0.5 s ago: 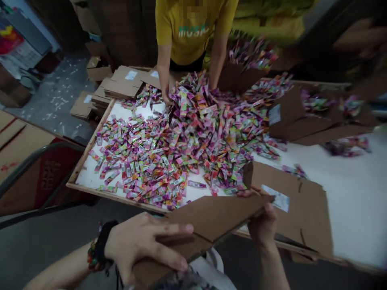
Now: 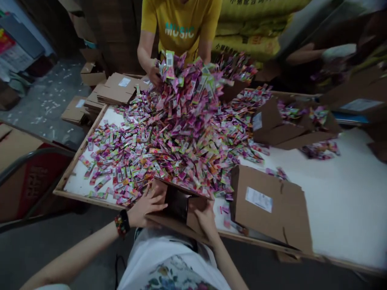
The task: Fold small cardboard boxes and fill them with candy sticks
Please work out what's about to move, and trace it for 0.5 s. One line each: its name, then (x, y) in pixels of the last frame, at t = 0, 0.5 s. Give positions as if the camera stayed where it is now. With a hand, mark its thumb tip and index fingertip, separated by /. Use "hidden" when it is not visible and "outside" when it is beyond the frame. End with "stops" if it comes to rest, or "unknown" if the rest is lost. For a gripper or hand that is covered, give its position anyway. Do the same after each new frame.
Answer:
left hand: (159, 229)/(168, 206) (158, 199)/(148, 187)
right hand: (191, 207)/(203, 192) (191, 231)/(181, 191)

